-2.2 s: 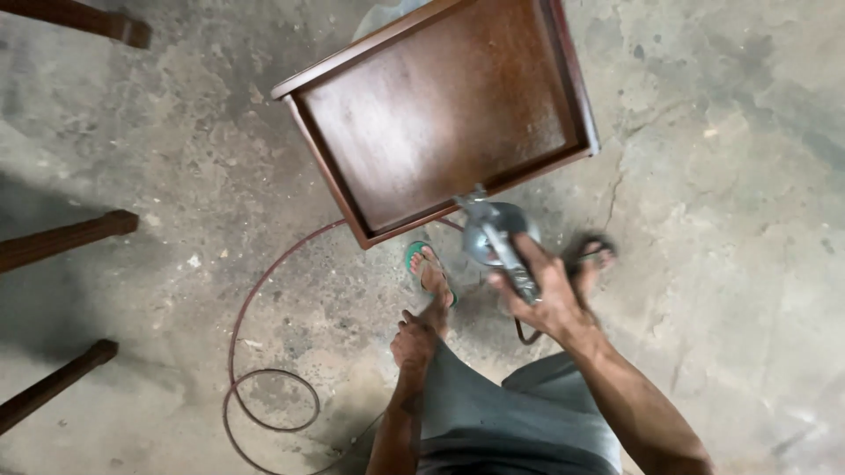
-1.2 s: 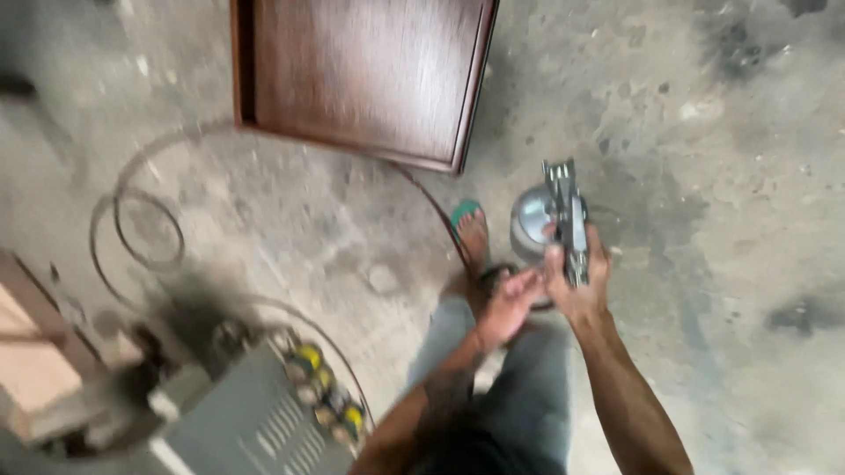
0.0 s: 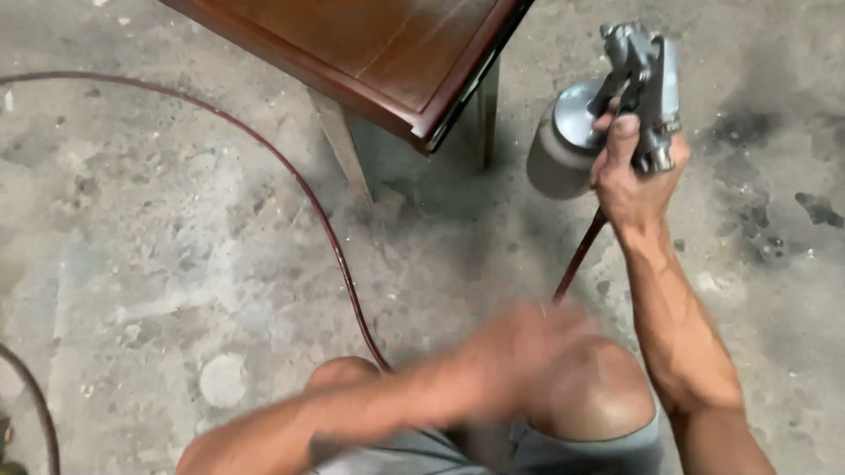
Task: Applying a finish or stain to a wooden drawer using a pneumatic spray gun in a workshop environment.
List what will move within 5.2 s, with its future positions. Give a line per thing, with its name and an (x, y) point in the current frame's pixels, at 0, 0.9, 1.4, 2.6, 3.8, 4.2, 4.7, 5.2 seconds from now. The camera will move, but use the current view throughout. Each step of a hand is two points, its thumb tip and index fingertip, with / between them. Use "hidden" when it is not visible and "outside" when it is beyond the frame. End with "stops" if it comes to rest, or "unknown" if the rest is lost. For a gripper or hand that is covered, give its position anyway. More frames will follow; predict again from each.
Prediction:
metal spray gun with paint cup: (610, 108) (603, 91) (607, 103) (581, 121) (628, 144) (608, 140) (576, 207) (565, 274)
red air hose: (323, 224) (310, 239) (318, 246) (330, 241) (428, 260) (429, 275) (396, 279) (430, 288)
left hand: (580, 369)/(611, 346) (508, 436)/(518, 387) (514, 432)/(520, 385) (518, 420)/(520, 368) (614, 380)/(627, 403) (631, 412)/(644, 400) (671, 421)/(680, 394) (680, 435)/(690, 396)
right hand: (626, 114)/(604, 112) (618, 84)/(600, 102) (626, 98)/(608, 108) (585, 128)/(581, 121) (663, 160)/(615, 142) (677, 167)/(595, 161) (667, 224)/(579, 210) (624, 318)/(579, 309)

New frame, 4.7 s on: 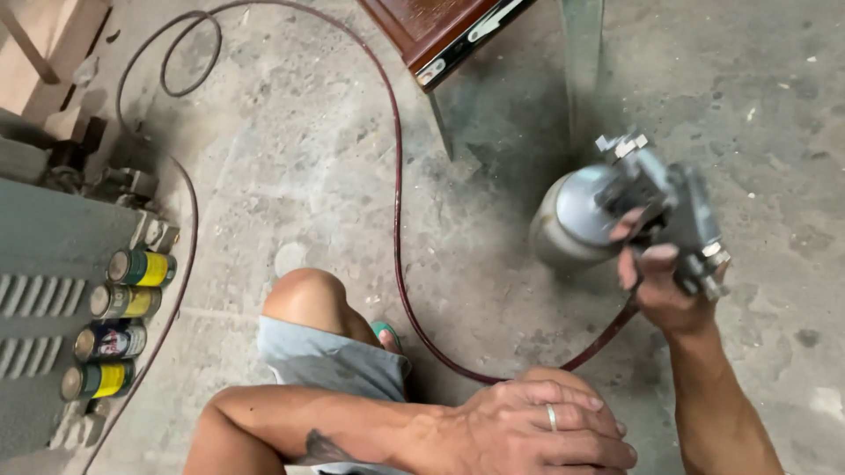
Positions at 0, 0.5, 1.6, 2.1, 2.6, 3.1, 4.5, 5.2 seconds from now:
metal spray gun with paint cup: (621, 208) (530, 255) (657, 183) (761, 133) (756, 136) (720, 178) (668, 164) outside
red air hose: (397, 211) (385, 211) (382, 180) (383, 189) (380, 191) (374, 190) (323, 133) outside
left hand: (581, 464)/(621, 451) outside/(621, 454) (578, 474)/(614, 466) (573, 464)/(606, 463) (575, 464)/(604, 462) (567, 463)/(602, 452) (417, 402)/(459, 386) (1, 151)/(86, 108)
right hand: (723, 263)/(631, 217) (556, 319)/(543, 304) (685, 226)/(661, 196) (812, 153)/(767, 149) (798, 160)/(761, 149) (777, 175)/(740, 173) (742, 134)/(685, 176) outside

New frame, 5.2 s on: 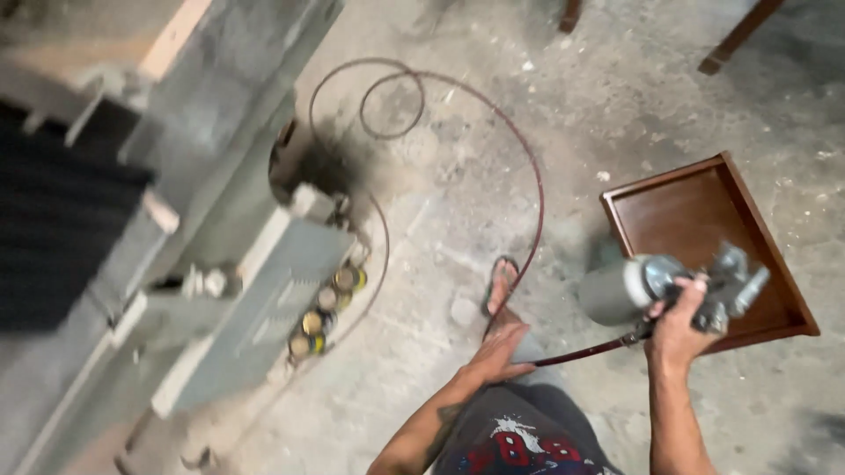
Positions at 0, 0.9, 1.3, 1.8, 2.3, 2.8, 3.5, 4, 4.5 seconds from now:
metal spray gun with paint cup: (667, 285) (717, 71) (662, 100) (637, 58) (654, 92) (655, 124) (652, 123) (654, 118) (667, 110)
red air hose: (540, 198) (563, 16) outside outside (657, 43) (594, 76) (583, 76) (586, 71) (596, 64)
left hand: (534, 366)/(529, 325) (539, 134)/(541, 142) outside (559, 30)/(553, 40) (572, 20)/(576, 31) (599, 51)/(602, 53) (595, 57)/(596, 65) stops
right hand: (700, 280)/(674, 282) (762, 58)/(756, 75) (671, 108)/(657, 107) (631, 58)/(616, 37) (648, 85)/(644, 95) (647, 120)/(649, 128) (647, 119)/(648, 129) (649, 112)/(652, 125) (662, 103)/(664, 115)

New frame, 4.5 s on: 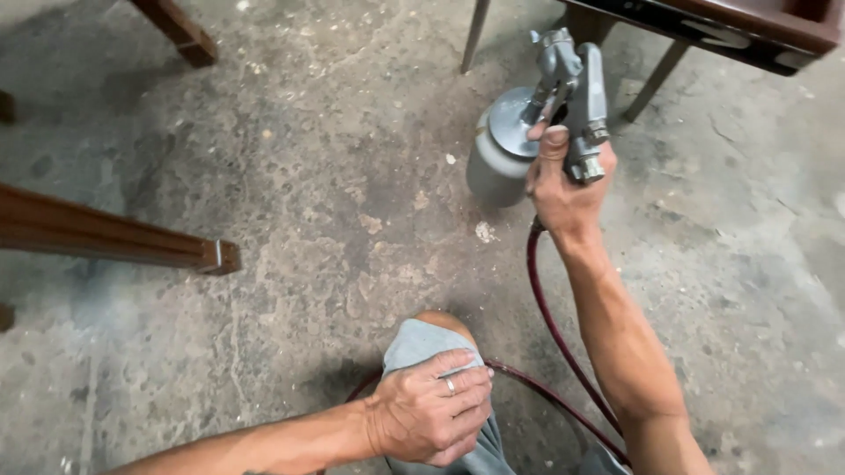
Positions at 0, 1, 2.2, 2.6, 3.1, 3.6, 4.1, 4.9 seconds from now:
metal spray gun with paint cup: (541, 116) (755, 222) (660, 224) (666, 224) (563, 189) (557, 139) (540, 154) (622, 201)
red air hose: (541, 389) (601, 396) (571, 383) (554, 378) (537, 370) (564, 357) (557, 363) (617, 396)
left hand: (479, 429)/(485, 407) (526, 428)/(523, 411) (495, 447)/(491, 433) (499, 447)/(497, 428) (496, 452)/(494, 431) (497, 444)/(490, 428) (486, 425)/(494, 415) (498, 182)/(491, 149)
right hand: (553, 129)/(537, 124) (779, 240)/(758, 222) (658, 244)/(668, 215) (661, 243)/(671, 229) (561, 209)/(566, 177) (573, 162)/(558, 123) (555, 178)/(591, 113) (612, 242)/(611, 193)

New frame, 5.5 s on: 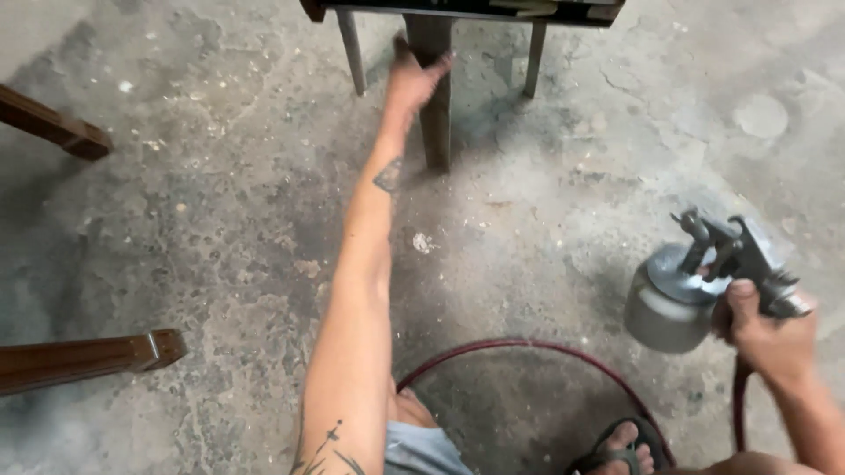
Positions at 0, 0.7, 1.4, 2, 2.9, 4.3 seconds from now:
metal spray gun with paint cup: (706, 274) (692, 303) (711, 264) (673, 145) (377, 116) (561, 22)
grey wooden stool: (433, 73) (439, 53) (517, 107) (460, 127) stops
red air hose: (554, 347) (551, 345) (522, 338) (535, 308) (361, 297) (454, 272)
left hand: (453, 52)/(397, 33) (454, 69)/(405, 53) (377, 124)/(360, 101) (374, 164)/(351, 132) (366, 254)/(358, 232) (372, 270)/(360, 245)
right hand: (738, 276)/(736, 311) (727, 284)/(696, 296) (759, 247)/(735, 249) (737, 190)/(747, 212) (372, 92)/(404, 149) outside/(599, 47)

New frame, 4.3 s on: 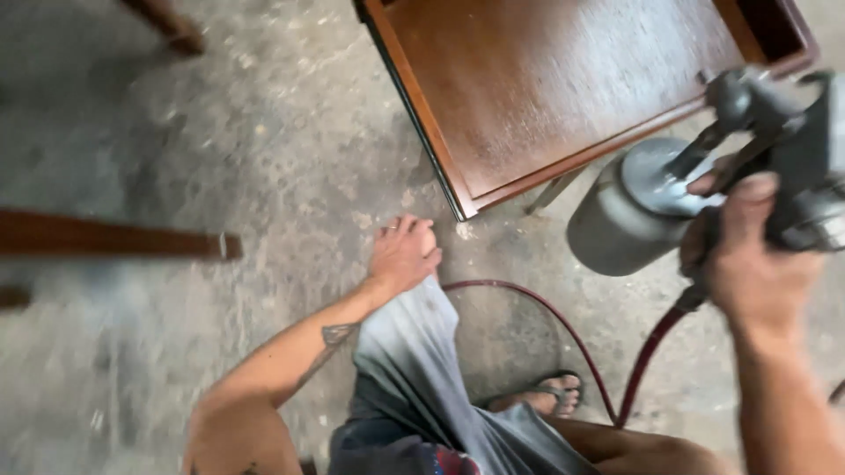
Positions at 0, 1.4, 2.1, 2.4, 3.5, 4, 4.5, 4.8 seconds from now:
metal spray gun with paint cup: (700, 172) (561, 53) (622, 16) (627, 15) outside outside outside outside
red air hose: (548, 306) (310, 159) (265, 115) (244, 140) (187, 329) (205, 362) (410, 194) outside
left hand: (439, 252)/(431, 226) (501, 457)/(426, 401) (502, 428)/(426, 377) (511, 427)/(437, 385) (584, 417)/(498, 415) (580, 420)/(492, 422) (413, 315)/(386, 302) (301, 202)/(297, 211)
right hand: (762, 173)/(717, 195) (556, 54)/(575, 59) (634, 6)/(635, 41) outside/(649, 29) outside outside/(696, 22) (837, 16)/(821, 36) outside

